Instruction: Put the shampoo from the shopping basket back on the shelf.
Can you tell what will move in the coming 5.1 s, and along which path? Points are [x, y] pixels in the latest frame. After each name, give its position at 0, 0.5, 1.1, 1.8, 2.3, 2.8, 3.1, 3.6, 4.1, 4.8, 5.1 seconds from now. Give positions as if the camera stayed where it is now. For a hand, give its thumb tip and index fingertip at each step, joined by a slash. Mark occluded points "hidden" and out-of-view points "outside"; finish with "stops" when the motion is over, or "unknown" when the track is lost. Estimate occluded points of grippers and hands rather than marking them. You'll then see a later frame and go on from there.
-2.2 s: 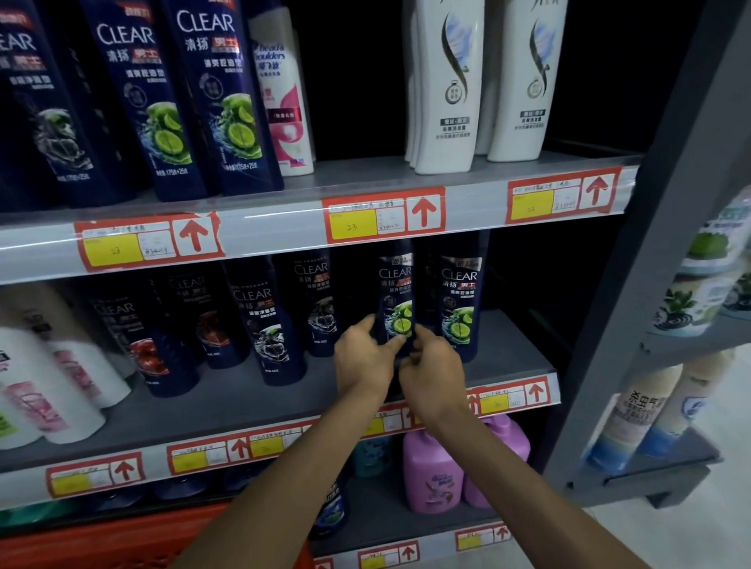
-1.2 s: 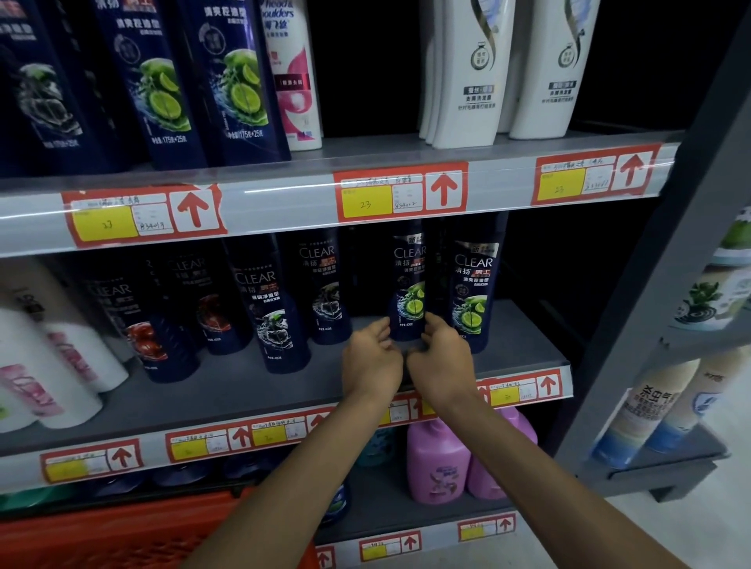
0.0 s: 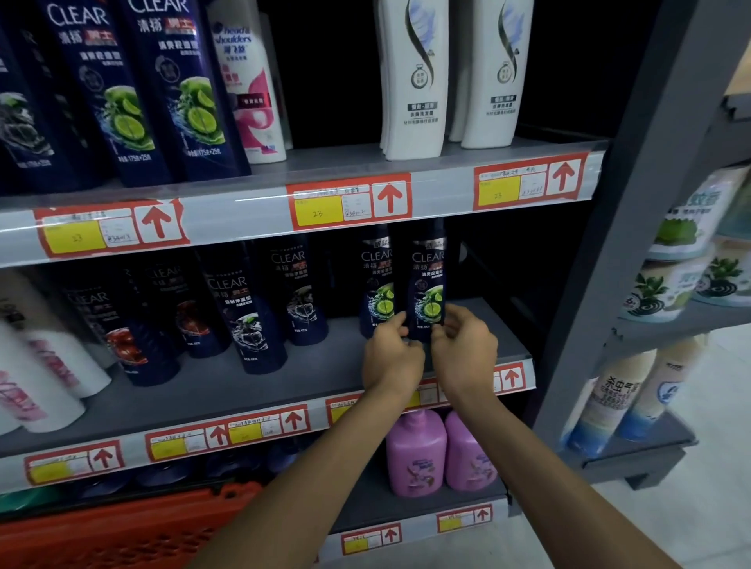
left hand: [411, 339]/[398, 305] [413, 347]/[402, 309] [410, 352]/[401, 312] [372, 356]/[357, 319] [350, 368]/[349, 327] [254, 351]/[232, 334] [253, 344]/[237, 335] [169, 372]/[148, 357] [147, 388]/[142, 363] [37, 425]/[33, 391] [6, 430]/outside
right hand: [441, 325]/[443, 306] [441, 338]/[435, 302] [435, 343]/[426, 306] [393, 348]/[401, 312] [362, 334]/[383, 310] [264, 363]/[280, 332] [264, 360]/[276, 337] [218, 369]/[213, 353] [151, 396]/[148, 352] [118, 413]/[110, 371] [73, 457]/[59, 396]

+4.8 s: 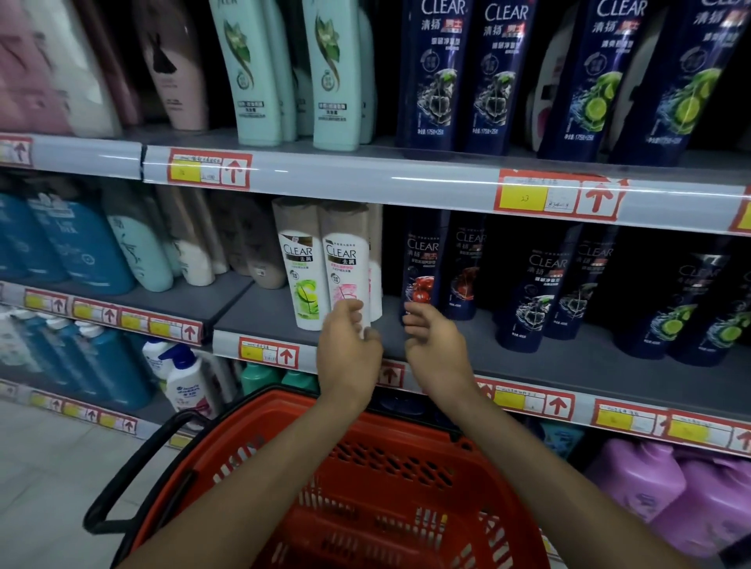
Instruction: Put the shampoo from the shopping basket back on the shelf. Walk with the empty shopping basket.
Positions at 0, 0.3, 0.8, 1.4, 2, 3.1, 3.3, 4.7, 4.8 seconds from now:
red plastic shopping basket: [346, 499] [346, 499] [346, 499] [346, 499] [346, 499] [343, 548] [322, 552] hidden hidden
left hand: [364, 333]/[361, 306] [345, 329]/[333, 296] [340, 335]/[335, 291] [328, 496]/[317, 367] [244, 517]/[239, 435] [230, 468]/[188, 474] [209, 467]/[158, 493] unknown
right hand: [416, 344]/[408, 308] [382, 367]/[369, 316] [389, 358]/[401, 308] [416, 528]/[470, 367] outside/[480, 514] outside outside unknown

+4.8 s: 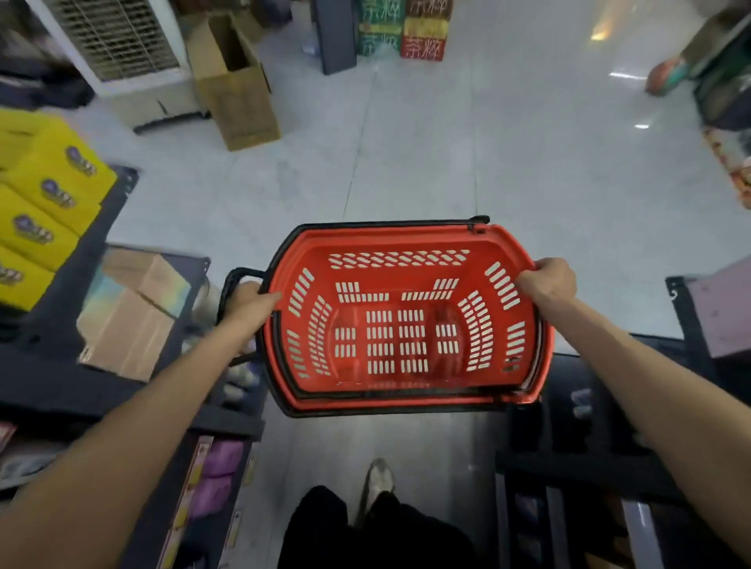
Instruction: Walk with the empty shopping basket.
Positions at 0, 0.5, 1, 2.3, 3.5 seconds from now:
red plastic shopping basket: [401, 317] [453, 139] [485, 33] outside [491, 2]
left hand: [286, 294]/[278, 304] [353, 98]/[342, 100] outside outside [455, 6]/[453, 13]
right hand: [522, 283]/[521, 279] [567, 134]/[566, 131] [583, 28]/[584, 25] outside [528, 16]/[529, 21]

